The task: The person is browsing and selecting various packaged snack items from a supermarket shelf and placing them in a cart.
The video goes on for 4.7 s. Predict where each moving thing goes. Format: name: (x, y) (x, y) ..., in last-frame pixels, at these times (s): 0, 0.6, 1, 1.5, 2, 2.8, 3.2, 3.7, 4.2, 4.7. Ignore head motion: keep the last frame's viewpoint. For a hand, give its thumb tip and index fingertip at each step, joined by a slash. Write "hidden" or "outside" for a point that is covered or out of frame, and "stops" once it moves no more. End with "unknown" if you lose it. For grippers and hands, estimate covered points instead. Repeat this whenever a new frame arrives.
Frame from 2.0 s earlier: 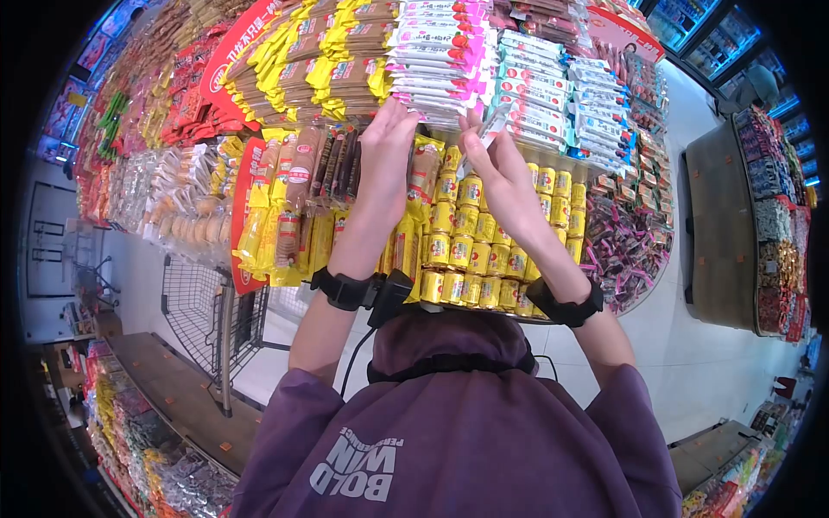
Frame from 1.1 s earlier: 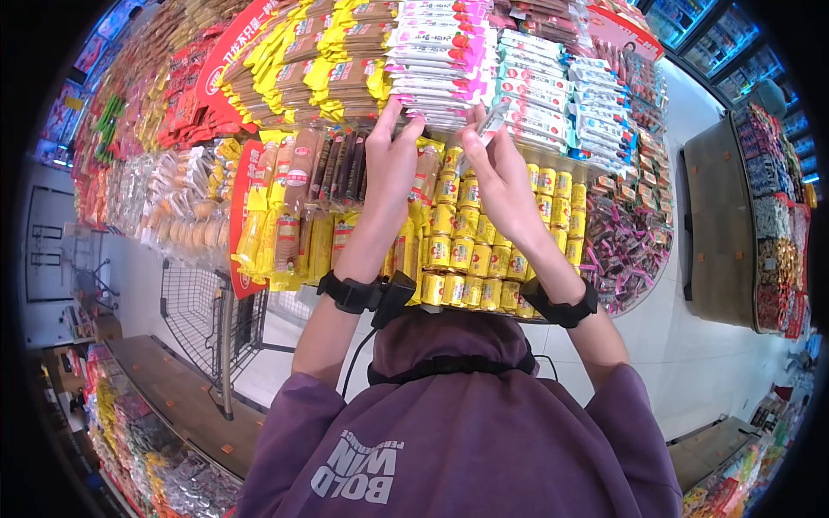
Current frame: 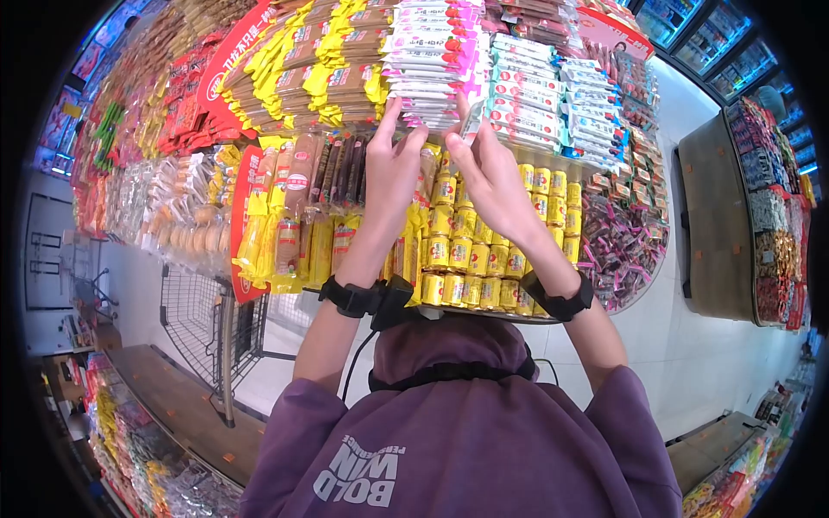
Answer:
teal and white snack packet: (473, 119) (499, 111) (533, 53) (518, 62) (512, 60) hidden hidden hidden hidden hidden
yellow-wrapped sausage pack: (286, 246) (286, 246) (286, 246) (286, 246) (286, 246) (286, 246) (286, 246) (289, 245) (336, 272) (373, 258)
left hand: (422, 129)/(392, 101) (416, 143)/(387, 104) (417, 198)/(412, 156) (408, 205)/(406, 169) (407, 247)/(415, 235) (311, 352)/(298, 311) (250, 363)/(245, 345) (254, 319)/(262, 299) (291, 294)/(300, 281) (354, 293)/(361, 262)
right hand: (450, 141)/(461, 142) (489, 130)/(503, 123) (543, 63)/(547, 54) (522, 66)/(523, 60) (508, 201)/(501, 196) (289, 356)/(289, 354) (242, 357)/(237, 352) (287, 290)/(274, 254) (362, 276)/(345, 261) (370, 317)/(365, 301)

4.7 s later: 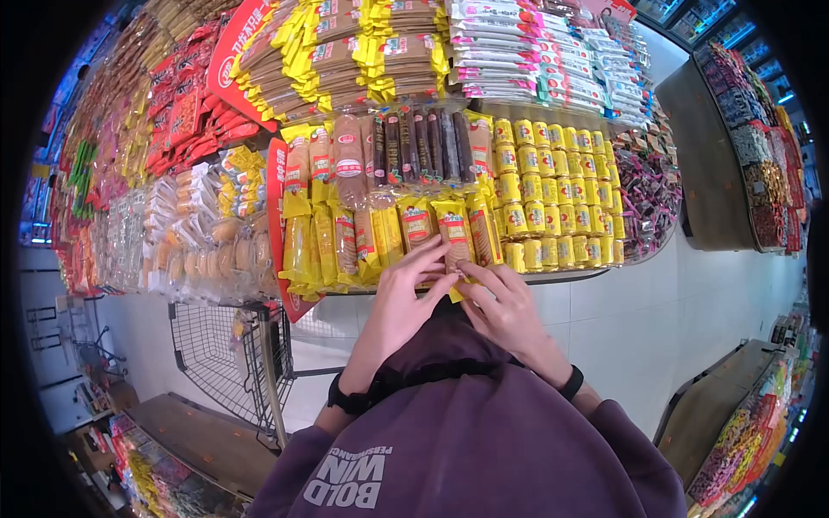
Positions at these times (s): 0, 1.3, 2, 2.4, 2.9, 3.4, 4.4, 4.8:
left hand: (450, 277)/(449, 242) (423, 277)/(417, 243) (374, 226)/(348, 162) (361, 203)/(350, 151) (371, 217)/(353, 154) (359, 292)/(335, 242) (444, 198)/(475, 168) (446, 198)/(475, 168)
right hand: (468, 299)/(464, 282) (453, 277)/(445, 250) (443, 271)/(443, 248) (426, 248)/(425, 228) (411, 256)/(406, 232) (489, 191)/(496, 168) (477, 145)/(484, 128) (480, 145)/(486, 142)

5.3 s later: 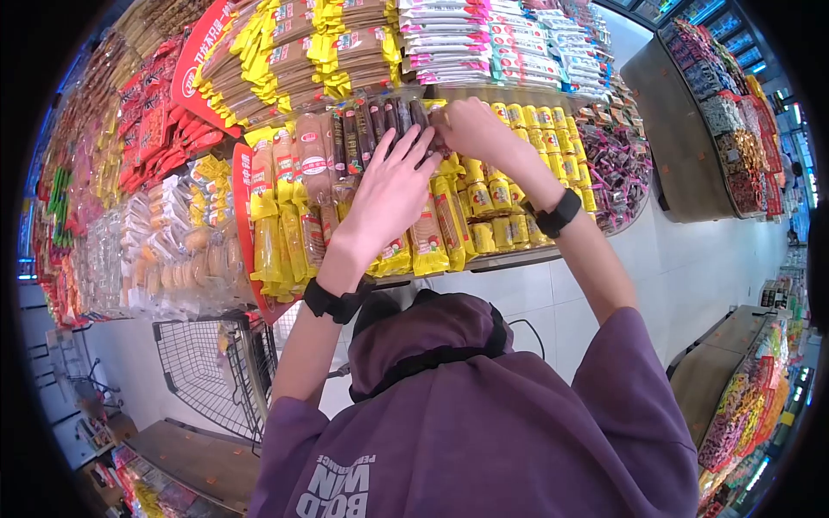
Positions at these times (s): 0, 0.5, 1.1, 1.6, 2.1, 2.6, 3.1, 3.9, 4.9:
clear plastic bag of snacks: hidden hidden (233, 373) (233, 373) (233, 373) (243, 374) (268, 367) (249, 374) (240, 371)
left hand: (425, 182)/(439, 153) (430, 244)/(428, 200) (318, 285)/(313, 262) (297, 350)/(290, 332) (231, 408)/(224, 394) (242, 382)/(245, 378) (267, 363)/(267, 367) (243, 371)/(239, 362) (224, 357)/(226, 342)
right hand: (442, 132)/(446, 133) (450, 143)/(443, 130) (328, 274)/(308, 242) (325, 354)/(299, 347) (242, 400)/(227, 396) (235, 387)/(224, 369) (242, 378)/(231, 365) (241, 380)/(234, 370) (227, 367)/(231, 360)

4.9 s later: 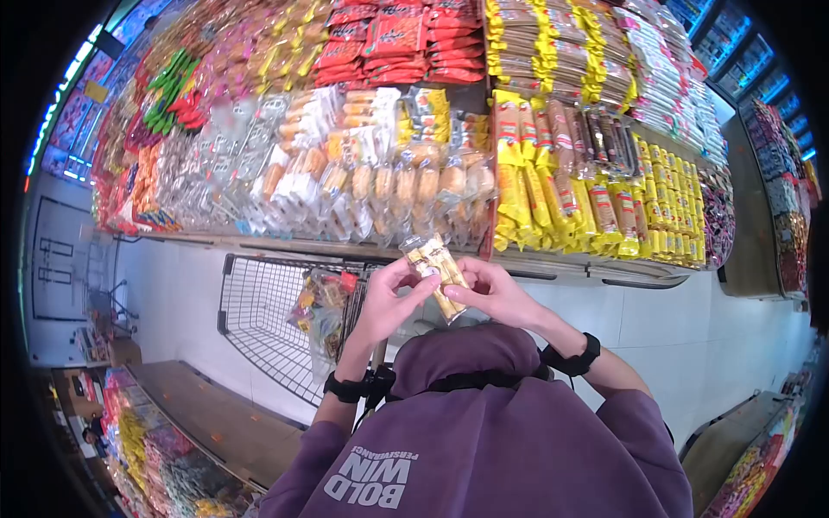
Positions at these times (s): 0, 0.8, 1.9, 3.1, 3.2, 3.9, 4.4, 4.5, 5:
clear pack of egg rolls: (438, 275) (541, 228) (597, 203) (446, 142) (443, 144) (305, 141) (325, 147) (322, 149) (360, 149)
left hand: (435, 280)/(437, 267) (535, 246)/(528, 236) (585, 229)/(589, 210) (452, 175)/(443, 161) (442, 182)/(434, 167) (291, 151)/(294, 135) (307, 175)/(303, 166) (306, 175)/(301, 156) (349, 151)/(335, 124)
right hand: (448, 290)/(443, 287) (563, 258)/(562, 234) (614, 237)/(613, 220) (445, 179)/(462, 139) (443, 175)/(460, 133) (334, 156)/(307, 123) (355, 150)/(341, 139) (355, 154)/(341, 140) (341, 183)/(354, 146)

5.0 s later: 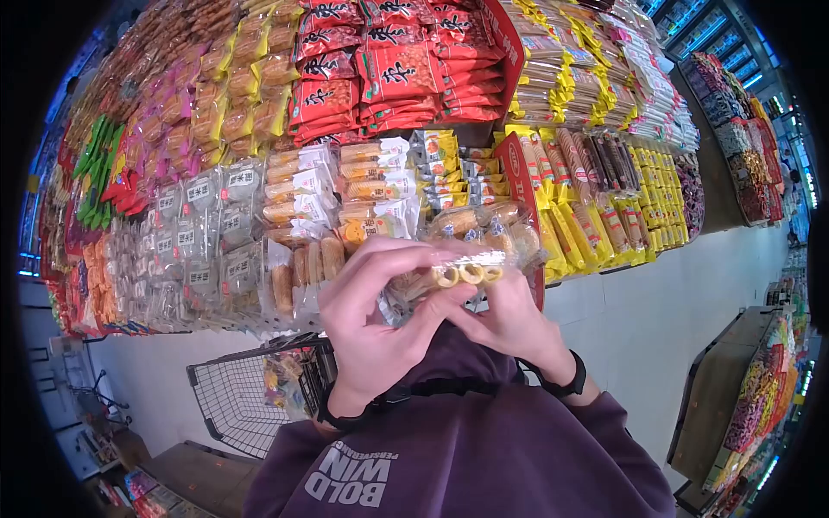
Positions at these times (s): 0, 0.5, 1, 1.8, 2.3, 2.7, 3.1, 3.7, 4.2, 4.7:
clear pack of egg rolls: (464, 273) (544, 253) (587, 247) (610, 254) (611, 264) (614, 267) (608, 263) (604, 264) (598, 266) (601, 257)
left hand: (464, 286)/(438, 253) (534, 234)/(519, 210) (581, 270)/(576, 252) (604, 272)/(597, 248) (605, 280)/(596, 254) (609, 285)/(602, 259) (603, 283)/(596, 258) (602, 272)/(594, 258) (597, 272)/(591, 261) (599, 271)/(593, 252)
right hand: (428, 307)/(435, 259) (521, 322)/(578, 214) (570, 298)/(623, 195) (599, 312)/(638, 213) (599, 316)/(636, 219) (603, 319)/(639, 222) (599, 319)/(628, 218) (590, 309)/(628, 228) (582, 310)/(621, 230) (583, 305)/(634, 222)

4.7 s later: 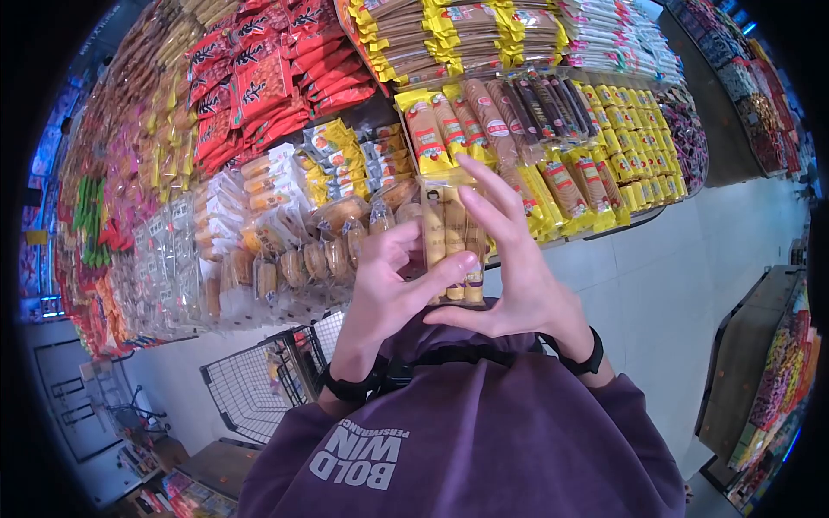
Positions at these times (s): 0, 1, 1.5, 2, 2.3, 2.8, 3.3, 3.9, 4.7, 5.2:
clear pack of egg rolls: (453, 241) (436, 256) (421, 221) (374, 227) (289, 250) (212, 264) (123, 102) (162, 40) hidden hidden
left hand: (466, 258)/(463, 231) (457, 264)/(457, 224) (411, 224)/(408, 203) (386, 236)/(375, 207) (302, 260)/(284, 235) (204, 301)/(194, 272) (82, 187)/(93, 168) (141, 68)/(152, 60) (61, 152)/(73, 138) (111, 358)/(108, 355)
right hand: (436, 305)/(459, 188) (459, 252)/(458, 222) (452, 247)/(470, 201) (407, 258)/(405, 218) (322, 275)/(302, 240) (244, 277)/(211, 246) (133, 91)/(127, 84) (165, 40)/(168, 33) (139, 118)/(122, 111) (196, 302)/(157, 286)

